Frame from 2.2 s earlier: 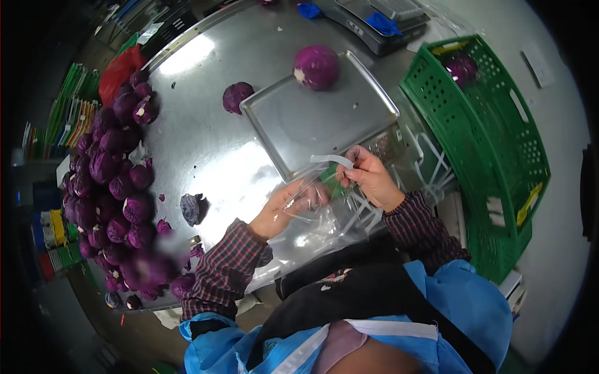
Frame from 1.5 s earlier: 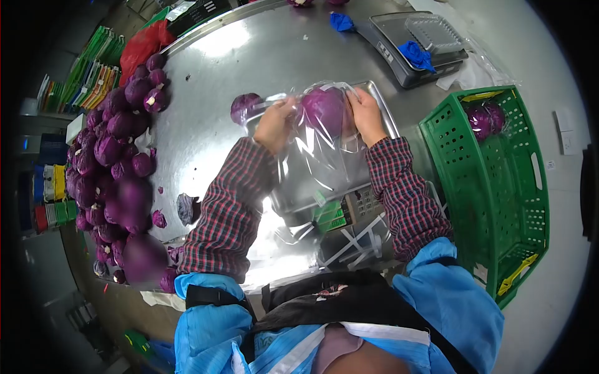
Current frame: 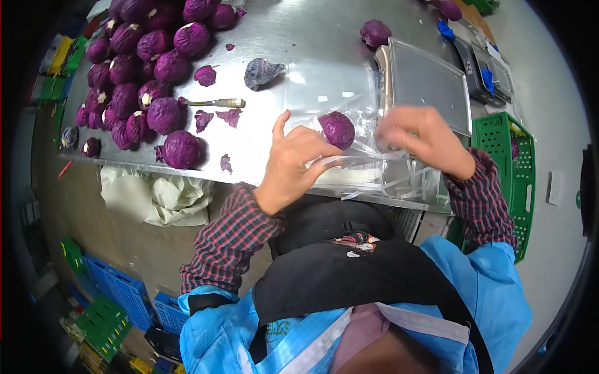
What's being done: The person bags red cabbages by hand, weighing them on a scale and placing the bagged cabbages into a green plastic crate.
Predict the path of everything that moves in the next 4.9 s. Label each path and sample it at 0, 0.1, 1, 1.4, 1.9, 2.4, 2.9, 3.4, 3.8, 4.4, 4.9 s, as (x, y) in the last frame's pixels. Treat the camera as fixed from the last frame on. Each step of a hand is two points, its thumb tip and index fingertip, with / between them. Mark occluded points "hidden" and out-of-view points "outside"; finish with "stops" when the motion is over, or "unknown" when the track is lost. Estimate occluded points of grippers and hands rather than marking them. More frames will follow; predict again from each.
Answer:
red cabbage: (337, 130) (337, 130) (337, 130) (343, 127) (343, 158) (334, 154) (456, 144) (505, 187) (508, 147) hidden hidden
clear plastic bag: (348, 145) (357, 149) (362, 147) (357, 139) (346, 158) (345, 150) (502, 149) (508, 185) (510, 146) hidden hidden
clear plastic bag: hidden hidden hidden hidden hidden hidden hidden hidden (338, 145) (254, 139) (282, 130)
left hand: (332, 164)/(336, 156) (340, 164)/(344, 159) (361, 187)/(345, 150) (343, 148)/(335, 134) (336, 158)/(324, 137) (341, 124)/(342, 129) (473, 114)/(470, 138) (394, 154)/(391, 152) (326, 159)/(323, 156) (258, 141)/(254, 136) (279, 155)/(275, 140)
right hand: (385, 151)/(384, 143) (366, 139)/(365, 133) (455, 197)/(452, 186) (357, 127)/(349, 108) (386, 151)/(385, 156) (365, 135)/(359, 131) (493, 134)/(482, 129) (512, 187)/(510, 184) (512, 156)/(511, 154) (220, 159)/(206, 145) (172, 164)/(171, 130)

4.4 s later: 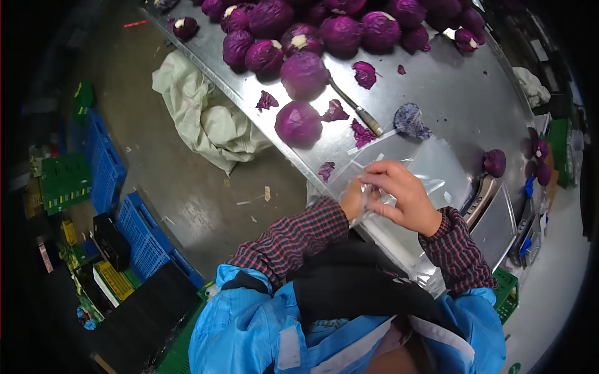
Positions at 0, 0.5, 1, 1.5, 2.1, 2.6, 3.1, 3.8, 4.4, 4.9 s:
red cabbage: (299, 124) (298, 121) (498, 200) (503, 233) (503, 233) (503, 233) (484, 241) (443, 232) stops
clear plastic bag: (398, 201) (397, 191) (414, 212) (426, 221) (423, 242) (476, 238) (484, 232) (433, 243) (441, 242) (437, 248)
left hand: (385, 192)/(384, 184) (379, 205)/(385, 191) (415, 221)/(413, 217) (437, 227)/(436, 223) (442, 250)/(447, 243) (506, 222)/(501, 222) (506, 221)/(503, 222) (420, 259)/(438, 255) (433, 258)/(437, 257) (407, 255)/(426, 233)
right hand: (374, 205)/(370, 180) (287, 136)/(308, 99) (506, 222)/(516, 193) (429, 275)/(455, 247) (467, 243)/(465, 239) (504, 258)/(504, 255) (507, 250)/(506, 249) (444, 281)/(448, 274) (433, 275)/(446, 271) (420, 315)/(421, 310)

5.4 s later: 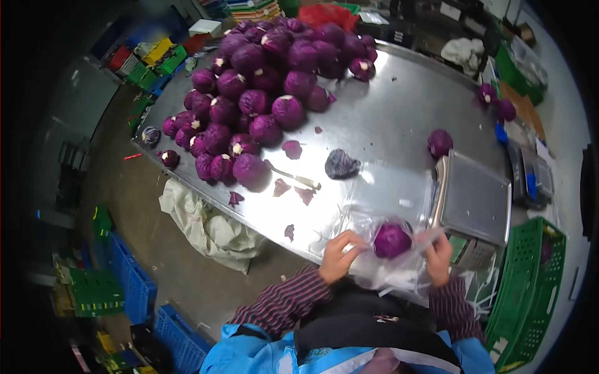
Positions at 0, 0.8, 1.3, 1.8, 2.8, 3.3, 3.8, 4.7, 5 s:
red cabbage: (392, 240) (391, 248) (399, 250) (543, 270) hidden hidden hidden hidden hidden
clear plastic bag: (388, 251) (389, 252) (395, 251) (539, 270) hidden hidden hidden hidden hidden
digital scale with steel tray: (473, 206) (473, 206) (473, 206) (473, 206) (473, 206) (471, 207) (460, 211) (426, 202) (426, 202)
stack of clear plastic bags: (388, 206) (388, 206) (388, 206) (388, 206) (388, 206) (392, 223) (366, 225) (344, 204) (345, 211)
left hand: (363, 247)/(362, 243) (392, 262)/(397, 233) (395, 223)/(400, 231) (548, 257)/(539, 262) (364, 218)/(340, 215) (376, 207)/(365, 211) (351, 199)/(350, 195) (323, 202)/(309, 186) (302, 204)/(301, 197)
right hand: (423, 240)/(421, 235) (419, 248)/(418, 251) (428, 249)/(429, 231) (555, 272)/(553, 262) (513, 209)/(505, 210) (511, 203)/(500, 207) (499, 209)/(487, 209) (528, 261)/(534, 265) (518, 253)/(526, 256)

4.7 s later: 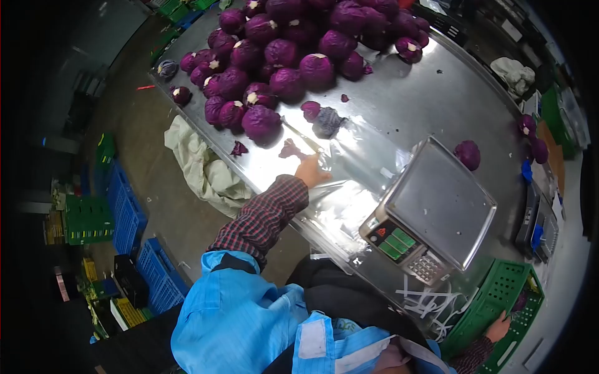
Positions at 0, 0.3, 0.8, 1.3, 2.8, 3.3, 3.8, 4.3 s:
red cabbage: (261, 122) (261, 122) (261, 122) (263, 121) (451, 202) (436, 197) (439, 214) (439, 214)
stack of clear plastic bags: (351, 182) (350, 190) (351, 186) (351, 186) (347, 185) (347, 166) stops
left hand: (330, 176)/(320, 155) (307, 173)/(307, 165) (216, 209)/(208, 194) (268, 122)/(248, 109) (320, 164)/(319, 161) (317, 188)/(321, 164) (321, 184)/(320, 180) (328, 194)/(338, 193)
right hand: (505, 310)/(509, 315) (500, 298)/(506, 304) (504, 285)/(520, 283) (283, 149)/(296, 126) (445, 220)/(459, 188) (423, 226)/(418, 197) (318, 248)/(318, 230) (341, 247)/(348, 234)

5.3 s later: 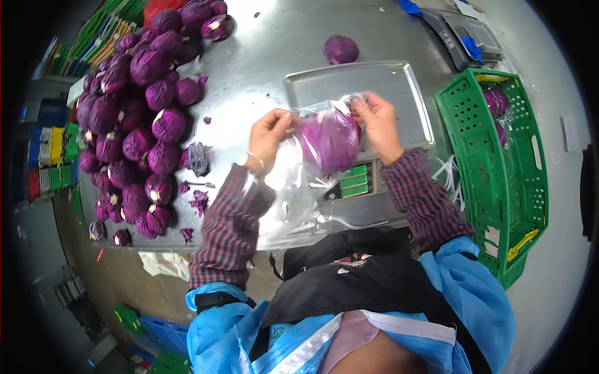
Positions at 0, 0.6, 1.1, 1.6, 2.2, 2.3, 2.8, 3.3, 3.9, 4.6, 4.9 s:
red cabbage: (329, 141) (245, 210) (245, 210) (245, 210) (245, 210) (245, 210) (245, 210) (239, 222) (255, 215) (260, 208) (336, 189)
clear plastic bag: (314, 164) (233, 236) (232, 261) (240, 255) (230, 260) (231, 261) (216, 261) (213, 255) (235, 239) (244, 226) (354, 218)
left hand: (288, 115)/(294, 119) (223, 238)/(215, 224) (253, 272)/(242, 272) (244, 268)/(238, 270) (244, 269)/(233, 271) (244, 270)/(235, 272) (247, 288)/(202, 274) (215, 256)/(216, 254) (239, 234)/(205, 223) (219, 200)/(251, 194) (284, 178)/(326, 172)
right hand: (354, 97)/(348, 104) (274, 244)/(271, 238) (243, 272)/(244, 260) (256, 291)/(257, 281) (238, 286)/(235, 276) (238, 284)/(236, 275) (399, 239)/(396, 231) (246, 197)/(247, 197) (286, 186)/(290, 192) (257, 202)/(255, 160) (360, 161)/(346, 153)

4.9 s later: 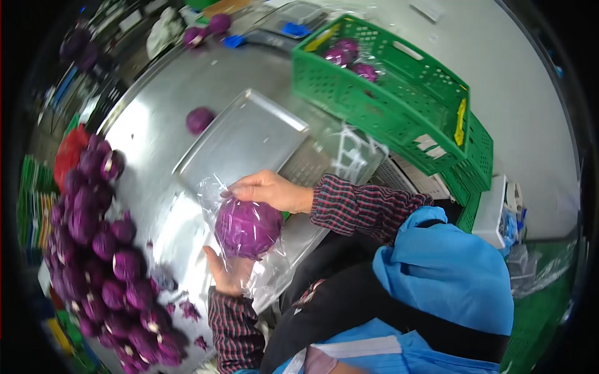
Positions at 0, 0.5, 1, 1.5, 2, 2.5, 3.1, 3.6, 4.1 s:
red cabbage: (248, 225) (384, 48) (369, 74) hidden hidden hidden hidden hidden hidden
clear plastic bag: (245, 234) (383, 47) (368, 73) hidden hidden hidden hidden hidden hidden
red cabbage: hidden hidden hidden hidden (78, 297) (78, 299) (97, 290) (189, 163) (194, 165)
clear plastic bag: hidden hidden hidden (217, 267) (198, 294) (197, 285) (194, 297) (192, 276) (205, 272)
left hand: (203, 245)/(234, 219) (348, 110)/(332, 104) (249, 279)/(240, 278) (234, 284)/(233, 283) (210, 303)/(211, 302) (208, 296)/(210, 296) (193, 306)/(195, 304) (190, 286)/(184, 287) (170, 272)/(168, 268)
right hand: (237, 193)/(229, 195) (397, 28)/(389, 32) (380, 64)/(383, 60) (179, 151)/(173, 141) (82, 285)/(71, 308) (93, 303)/(70, 303) (94, 290)/(90, 276) (199, 177)/(176, 147) (243, 284)/(215, 274)

